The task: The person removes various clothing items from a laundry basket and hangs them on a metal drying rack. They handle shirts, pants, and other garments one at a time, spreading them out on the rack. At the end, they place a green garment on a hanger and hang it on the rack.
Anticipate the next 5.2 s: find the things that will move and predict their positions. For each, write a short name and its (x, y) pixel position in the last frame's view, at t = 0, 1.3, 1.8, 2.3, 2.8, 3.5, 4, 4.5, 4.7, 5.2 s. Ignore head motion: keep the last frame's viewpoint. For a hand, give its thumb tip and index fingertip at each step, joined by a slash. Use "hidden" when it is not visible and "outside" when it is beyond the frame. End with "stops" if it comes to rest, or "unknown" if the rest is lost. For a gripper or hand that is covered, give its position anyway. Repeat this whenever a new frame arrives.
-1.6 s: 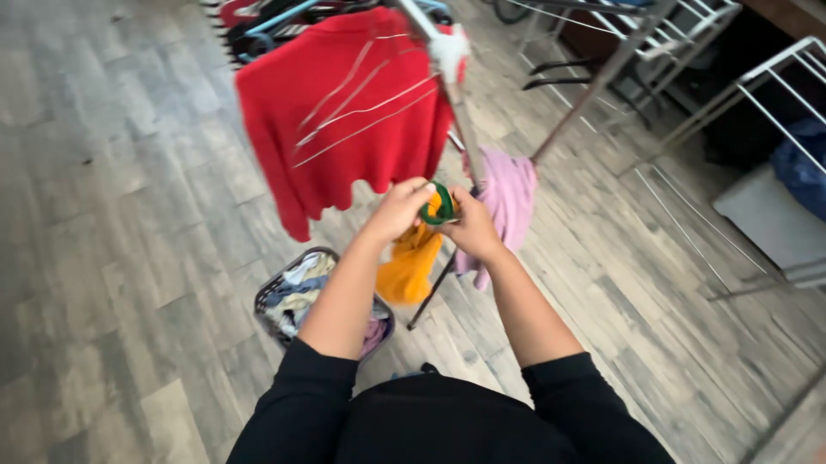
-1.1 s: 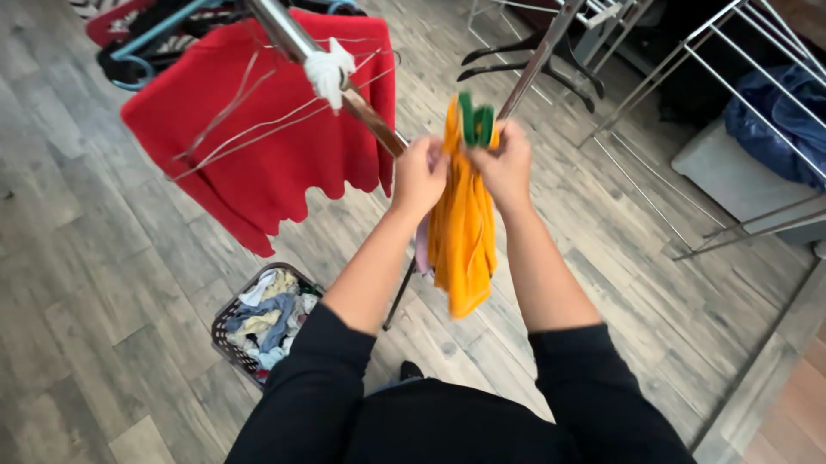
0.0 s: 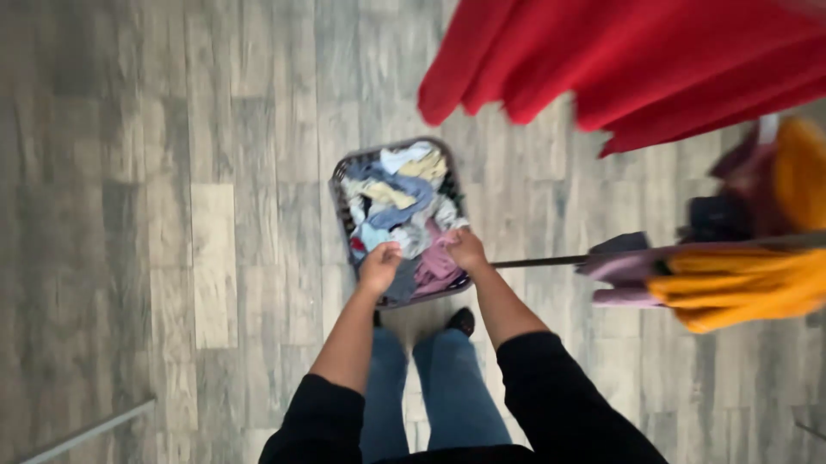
pale blue patterned garment: (413, 237) (452, 265) (404, 234) (368, 220) (383, 242) (332, 235) (322, 217) (323, 218) (336, 222) (383, 238)
pink garment: (438, 263) (438, 263) (438, 263) (447, 260) (451, 274) (420, 242) (371, 240) (373, 244) (370, 251) (472, 319)
light grey garment: (445, 213) (445, 213) (445, 213) (445, 213) hidden hidden (416, 262) (447, 264) (491, 341) (681, 368)
left hand: (405, 251)/(401, 243) (450, 252)/(435, 245) (360, 228)/(355, 221) (384, 239)/(375, 214) (403, 240)/(399, 220) (419, 235)/(395, 214) (366, 240)/(336, 254) (374, 224)/(350, 237) (353, 209)/(333, 222) (508, 281)/(522, 248)
right hand: (441, 244)/(447, 236) (460, 256)/(473, 228) (456, 261)/(471, 238) (442, 257)/(474, 237) (457, 287)/(456, 268) (455, 216)/(448, 192) (410, 263)/(415, 258) (468, 251)/(464, 235) (526, 317)/(504, 268) unknown

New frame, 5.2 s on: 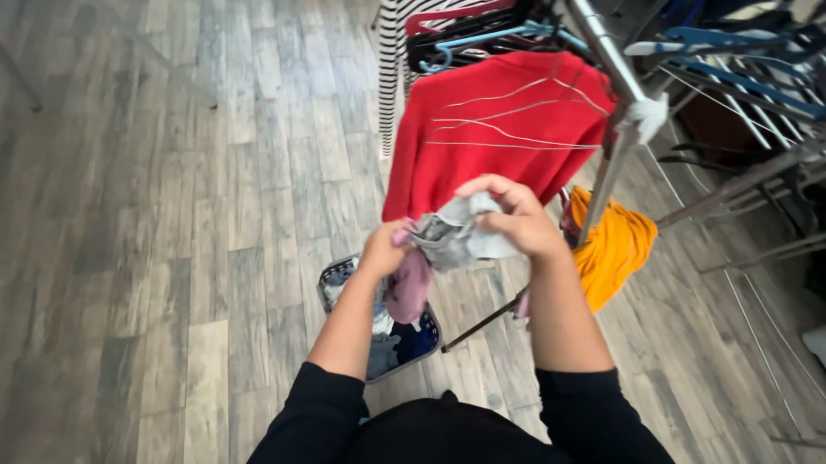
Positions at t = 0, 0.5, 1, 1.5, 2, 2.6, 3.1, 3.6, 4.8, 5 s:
pale blue patterned garment: (355, 252) (387, 232) (391, 228) (472, 237) (552, 264) (639, 293) stops
pink garment: (409, 281) (443, 262) (465, 254) (530, 274) (650, 269) (611, 256) stops
light grey garment: (462, 232) (472, 261) (510, 261) (561, 263) (681, 292) (641, 257) stops
light blue pants: (369, 280) (369, 280) (369, 280) (369, 280) (369, 280) (369, 280) (369, 280) (376, 286) (411, 263) (419, 252)
left hand: (416, 246)/(417, 228) (462, 229)/(466, 219) (471, 203)/(472, 192) (565, 244)/(570, 232) (732, 228)/(762, 166) (543, 262)/(546, 254) (377, 327)/(377, 325) (367, 335)/(365, 333) (428, 256)/(407, 212) (375, 232)/(368, 206)
right hand: (473, 229)/(457, 192) (454, 275)/(469, 256) (501, 247)/(511, 238) (550, 296)/(578, 243) (691, 229)/(748, 220) (551, 276)/(553, 270) (409, 319)/(408, 315) (397, 286)/(399, 285) (437, 264)/(439, 243) (458, 241)/(463, 223)

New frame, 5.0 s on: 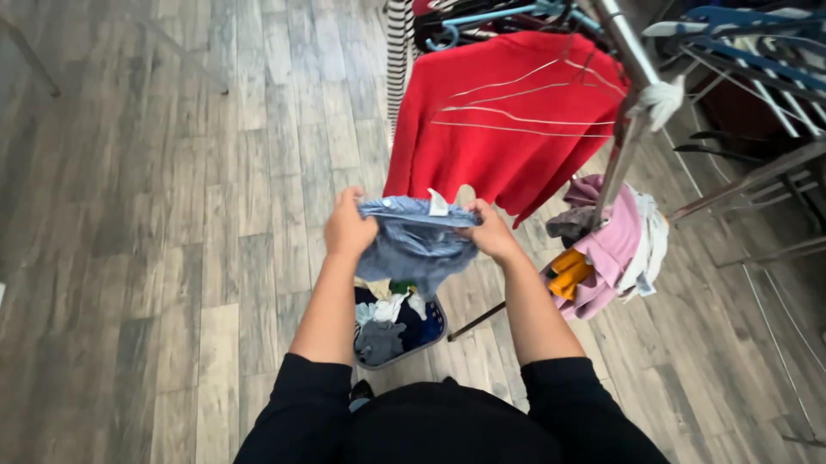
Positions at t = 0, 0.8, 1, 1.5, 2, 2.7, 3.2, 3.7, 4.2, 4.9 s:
light blue pants: (416, 240) (438, 229) (428, 288) (504, 238) (621, 274) (646, 264) stops
beige shirt with white collar: (380, 257) (380, 257) (380, 257) (380, 257) (380, 257) (380, 257) (380, 257) (388, 267) (402, 258) (446, 254)
left hand: (371, 220)/(364, 194) (376, 198)/(367, 176) (376, 305)/(373, 298) (499, 238)/(506, 201) (616, 241)/(614, 230) (505, 261)/(504, 246) (376, 315)/(373, 312) (373, 328)/(371, 324) (403, 286)/(378, 262) (426, 257)/(440, 239)
right hand: (453, 230)/(460, 212) (523, 214)/(526, 173) (478, 325)/(472, 311) (491, 265)/(522, 211) (662, 237)/(705, 229) (542, 254)/(543, 250) (418, 306)/(419, 303) (389, 309)/(390, 300) (428, 227)/(429, 221) (491, 221)/(472, 229)

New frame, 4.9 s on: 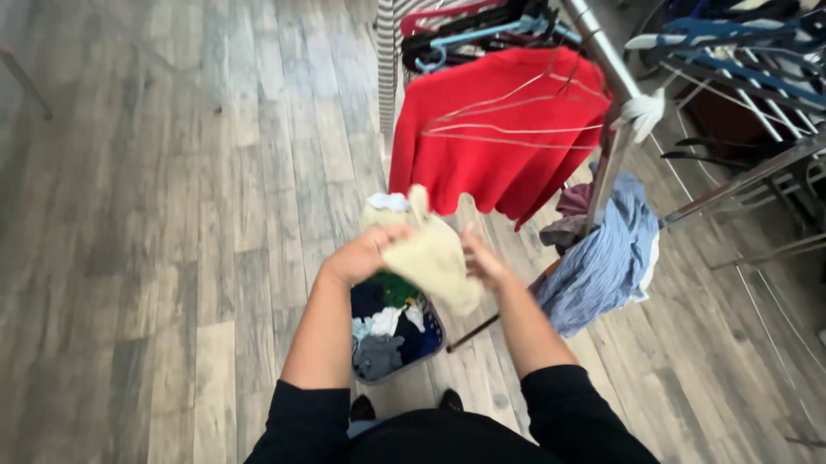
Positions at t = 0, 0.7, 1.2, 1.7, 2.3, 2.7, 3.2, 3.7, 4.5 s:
beige shirt with white collar: (426, 251) (474, 261) (506, 270) (534, 288) (651, 227) (616, 245) stops
green garment with yellow stripes: (396, 289) (396, 289) (396, 289) (396, 289) (396, 289) (396, 289) (396, 289) (391, 273) (400, 291)
left hand: (405, 253)/(416, 236) (446, 247)/(435, 253) (447, 228)/(443, 211) (536, 244)/(547, 235) (669, 233)/(663, 184) (521, 261)/(524, 246) (379, 318)/(376, 316) (380, 330)/(377, 324) (397, 319)/(385, 310)
right hand: (469, 220)/(453, 229) (487, 274)/(498, 245) (560, 279)/(571, 281) (608, 276)/(606, 270) (691, 185)/(746, 170) (557, 274)/(555, 273) (423, 320)/(425, 320) (396, 297)/(407, 266) (412, 302)/(412, 288)

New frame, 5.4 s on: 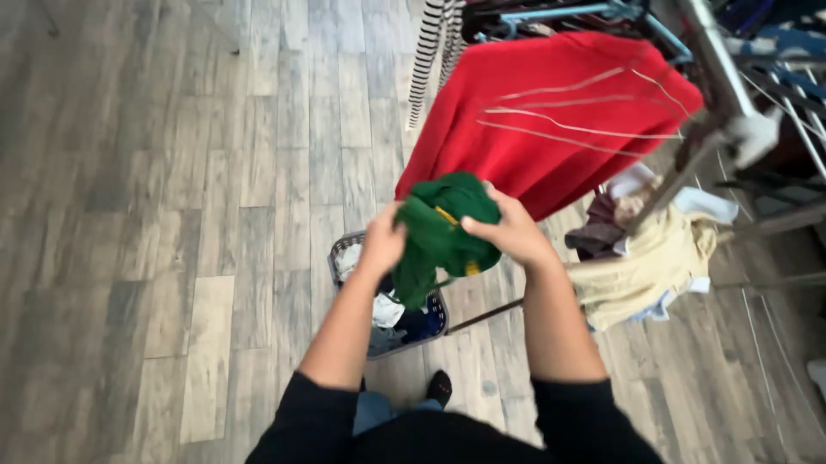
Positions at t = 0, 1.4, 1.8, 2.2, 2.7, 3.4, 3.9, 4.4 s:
green garment with yellow stripes: (445, 232) (660, 301) (654, 245) (615, 297) stops
white garment: (386, 311) (386, 311) (386, 311) (386, 311) (386, 311) (386, 298) (437, 262) (485, 248)
left hand: (404, 225)/(408, 206) (702, 310)/(702, 254) (702, 240)/(708, 213) (568, 246)/(573, 229) (380, 298)/(380, 292) (368, 292)/(377, 303) (436, 270)/(425, 235) (446, 233)/(427, 198)
right hand: (460, 226)/(470, 196) (747, 261)/(780, 258) (725, 216)/(732, 217) (649, 257)/(652, 256) (427, 302)/(424, 296) (406, 294)/(404, 290) (450, 275)/(465, 235) (559, 231)/(559, 226)

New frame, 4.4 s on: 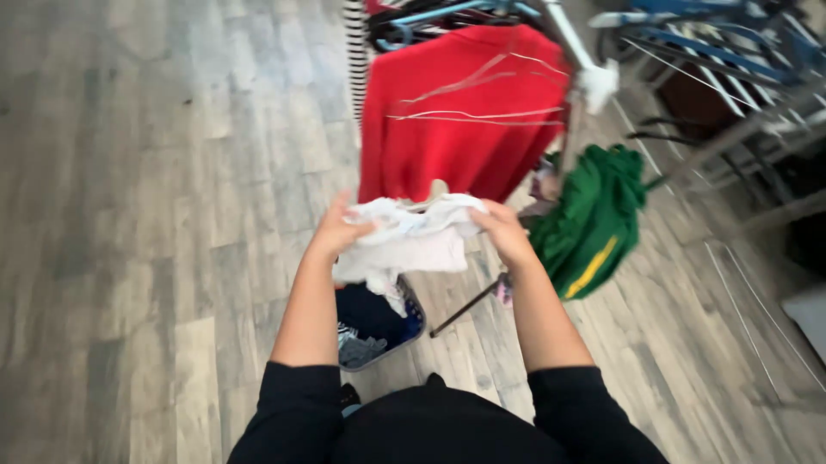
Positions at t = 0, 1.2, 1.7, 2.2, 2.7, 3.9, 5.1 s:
white garment: (407, 238) (591, 204) (559, 242) stops
navy garment: (368, 312) (368, 312) (368, 312) (353, 307) (360, 270) (360, 308) (335, 295)
royal blue garment: hidden hidden (406, 329) (406, 329) (406, 329) hidden (385, 307)
white and pink garment: (375, 279) (375, 279) (375, 279) (375, 279) (375, 279) (375, 279) (391, 274)
left hand: (373, 232)/(352, 204) (546, 231)/(552, 212) (363, 300)/(360, 297) (351, 346)/(349, 342) (360, 330)/(354, 326) (340, 276)/(339, 281) (361, 317)/(337, 312)
right hand: (468, 211)/(468, 207) (584, 213)/(585, 217) (407, 309)/(408, 310) (372, 335)/(380, 316) (377, 287)/(381, 279) (378, 344)/(380, 333) (398, 307)/(401, 291)

